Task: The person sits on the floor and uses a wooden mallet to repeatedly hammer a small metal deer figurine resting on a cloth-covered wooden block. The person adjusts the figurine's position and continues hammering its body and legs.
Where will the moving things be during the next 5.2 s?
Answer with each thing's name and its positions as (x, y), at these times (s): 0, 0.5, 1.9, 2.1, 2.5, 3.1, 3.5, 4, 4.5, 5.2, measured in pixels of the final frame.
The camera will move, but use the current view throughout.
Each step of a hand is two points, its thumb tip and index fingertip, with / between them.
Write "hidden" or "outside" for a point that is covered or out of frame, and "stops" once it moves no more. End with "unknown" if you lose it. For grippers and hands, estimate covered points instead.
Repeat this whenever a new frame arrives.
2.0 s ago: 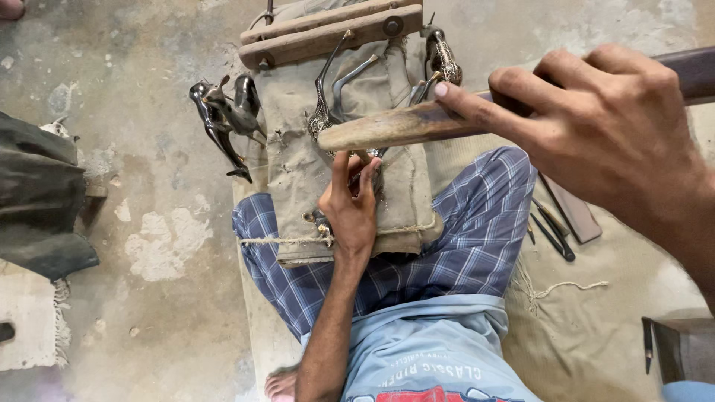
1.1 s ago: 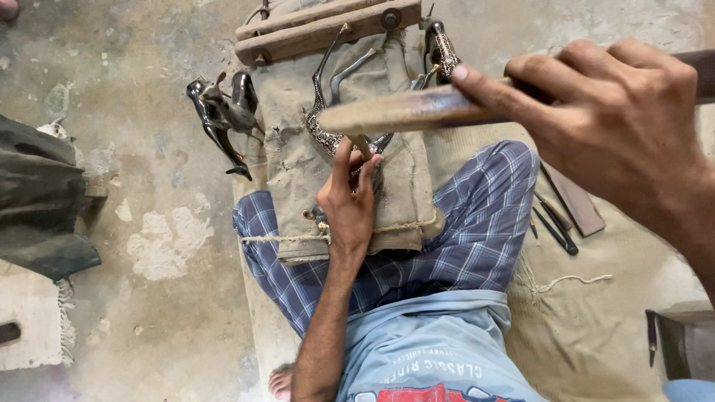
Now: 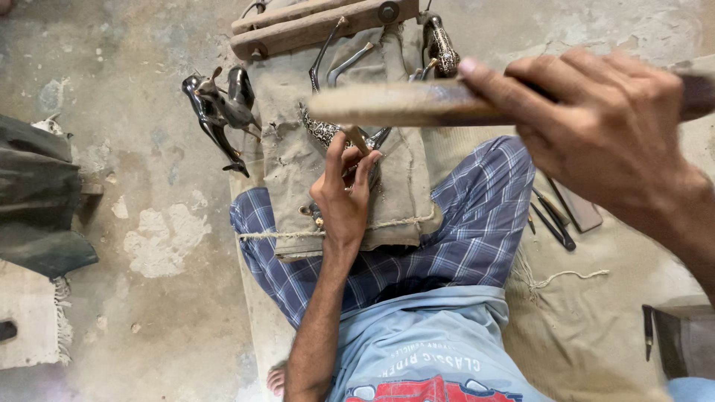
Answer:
wooden mallet stick: (514, 102) (527, 103) (528, 113) (540, 119) (537, 124) (542, 137) (543, 128) (535, 134) (543, 129) (549, 137)
small chisel punch: (361, 145) (365, 145) (375, 149) (377, 152) (380, 158) stops
left hand: (371, 156)/(344, 128) (367, 158)/(349, 126) (375, 165)/(369, 133) (377, 165)/(374, 135) (380, 169)/(380, 141) (381, 169)/(379, 142) (381, 174)/(386, 142) (382, 173)/(381, 145) stops
right hand: (506, 109)/(469, 75) (528, 108)/(489, 76) (535, 128)/(521, 86) (547, 127)/(521, 100) (548, 126)/(535, 96) (548, 140)/(524, 122) (551, 134)/(537, 104) (535, 138)/(524, 112) (545, 141)/(536, 107) (547, 139)/(524, 118)

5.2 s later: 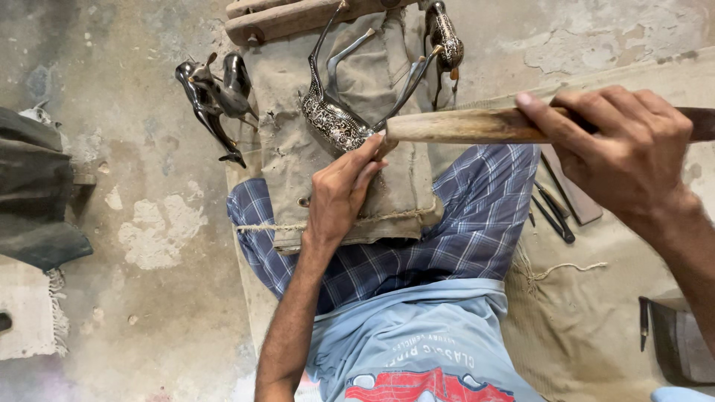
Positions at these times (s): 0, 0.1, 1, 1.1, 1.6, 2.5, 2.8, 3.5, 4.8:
wooden mallet stick: (553, 125) (550, 117) (550, 126) (544, 120) (553, 125) (536, 110) (539, 123) (519, 125) (541, 120)
left hand: (378, 164)/(378, 132) (379, 167)/(379, 132) (381, 166)/(378, 130) (381, 168)/(379, 129) (381, 168)/(380, 131) (380, 174)/(381, 133) (380, 177)/(378, 138) (380, 177)/(377, 140) (382, 182)/(388, 146)
right hand: (550, 127)/(528, 106) (550, 123)/(542, 92) (554, 128)/(525, 106) (554, 125)/(532, 87) (562, 126)/(533, 105) (543, 134)/(533, 90) (547, 140)/(524, 96) (539, 141)/(524, 94) (553, 142)/(547, 105)

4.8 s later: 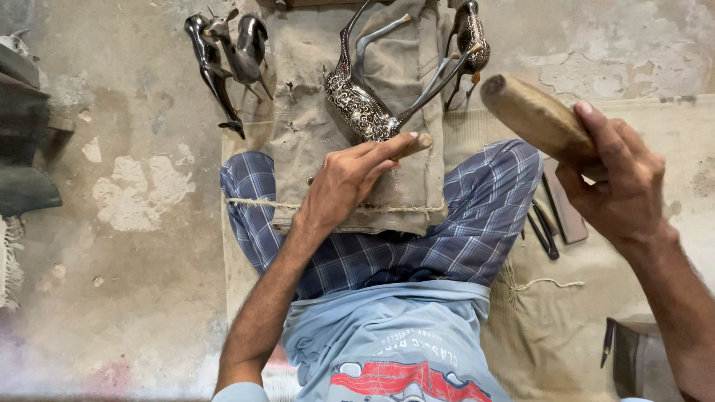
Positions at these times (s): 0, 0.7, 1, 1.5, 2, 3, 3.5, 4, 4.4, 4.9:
wooden mallet stick: (561, 133) (554, 138) (563, 136) (555, 140) (553, 140) (553, 147) (552, 150) (554, 143) stops
small chisel punch: (404, 150) (401, 150) (403, 153) (390, 134) (401, 146) (398, 154) stops
left hand: (395, 170)/(410, 134) (394, 170)/(407, 133) (395, 170)/(409, 138) (386, 161)/(384, 116) (393, 165)/(406, 129) (392, 169)/(406, 135) (390, 169)/(405, 137) stops
right hand: (566, 155)/(572, 119) (564, 145)/(567, 108) (563, 144)/(562, 108) (571, 154)/(559, 109) (568, 150)/(551, 112) (560, 147)/(543, 132) (547, 148)/(535, 127) (558, 149)/(554, 116) (563, 138)/(558, 103) (565, 143)/(564, 110)

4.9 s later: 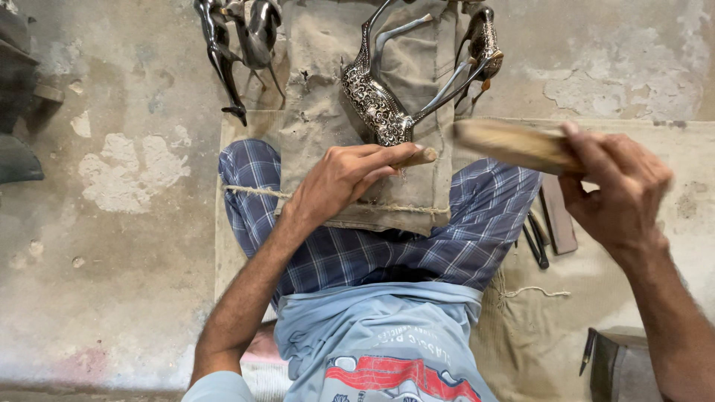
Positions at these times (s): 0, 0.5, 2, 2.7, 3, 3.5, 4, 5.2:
wooden mallet stick: (556, 154) (557, 157) (553, 161) (551, 158) (553, 160) (550, 160) (549, 160) (544, 166)
small chisel punch: (410, 160) (408, 161) (402, 166) (401, 166) (401, 168) (403, 167) (398, 170) (393, 171)
left hand: (396, 175)/(416, 142) (395, 173)/(417, 145) (386, 177)/(412, 152) (387, 174)/(408, 147) (375, 171)/(413, 152) (372, 175)/(407, 152) (368, 176)/(411, 150) (368, 177)/(405, 155)
right hand: (563, 158)/(566, 127) (557, 161)/(561, 123) (558, 157)/(543, 140) (557, 155)/(548, 134) (560, 156)/(550, 143) (555, 155)/(541, 140) (550, 160)/(539, 137) (550, 166)/(537, 145)

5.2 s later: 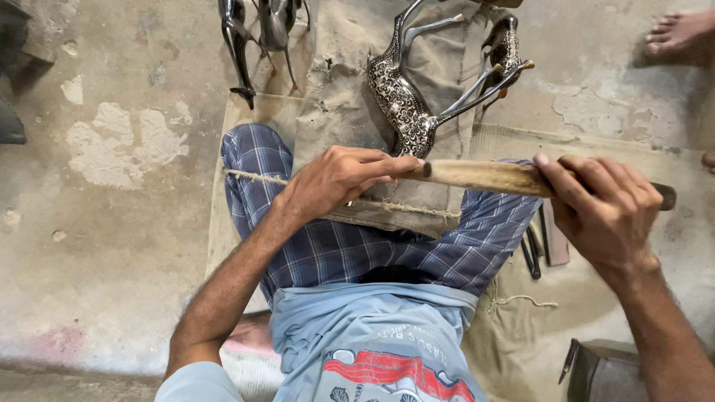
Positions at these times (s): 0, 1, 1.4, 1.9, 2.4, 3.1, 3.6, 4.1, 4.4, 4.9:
wooden mallet stick: (547, 182) (546, 179) (552, 181) (536, 183) (534, 183) (553, 181) (552, 183) (521, 174) (508, 198) (498, 197)
left hand: (376, 177)/(419, 158) (383, 181)/(418, 161) (375, 180)/(419, 162) (385, 186)/(418, 162) (384, 185)/(417, 167) (385, 190)/(417, 171) stops
right hand: (551, 183)/(545, 161) (554, 172)/(541, 153) (545, 180)/(557, 155) (540, 183)/(540, 154) (538, 180)/(535, 160) (541, 184)/(566, 160) (536, 190)/(562, 165) (529, 195)/(543, 152) (516, 213)/(527, 174) (510, 209)/(521, 180)

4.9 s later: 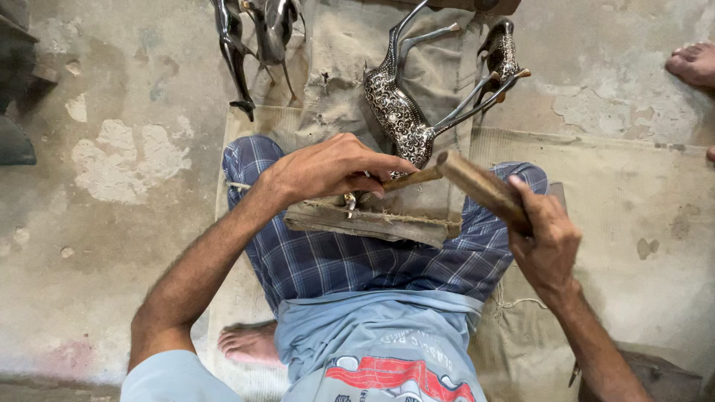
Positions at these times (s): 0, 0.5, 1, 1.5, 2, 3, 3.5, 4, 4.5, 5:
wooden mallet stick: (496, 197) (522, 199) (520, 197) (518, 198) (521, 200) (513, 32) (568, 96) (571, 80) (568, 93) (591, 109)
small chisel punch: (408, 179) (408, 182) (407, 186) (405, 187) (405, 187) (432, 145) (413, 62) (422, 102) (415, 108) (406, 116)
large engraved metal deer figurine: (397, 115) (397, 115) (397, 115) (397, 115) (397, 115) (417, 90) (435, 105) stops
left hand: (382, 192)/(420, 167) (381, 193)/(417, 169) (380, 198)/(418, 177) (380, 199)/(417, 175) (380, 199)/(417, 171) (432, 187)/(441, 137) (421, 98)/(407, 40) (431, 117)/(435, 86) (426, 122)/(426, 103) (427, 124)/(424, 89)
right hand: (508, 209)/(518, 179) (516, 214)/(538, 175) (518, 214)/(538, 177) (521, 216)/(538, 178) (518, 213)/(539, 180) (484, 98)/(494, 12) (532, 134)/(557, 82) (572, 145)/(610, 70) (602, 119)/(587, 67) (628, 116)/(580, 86)

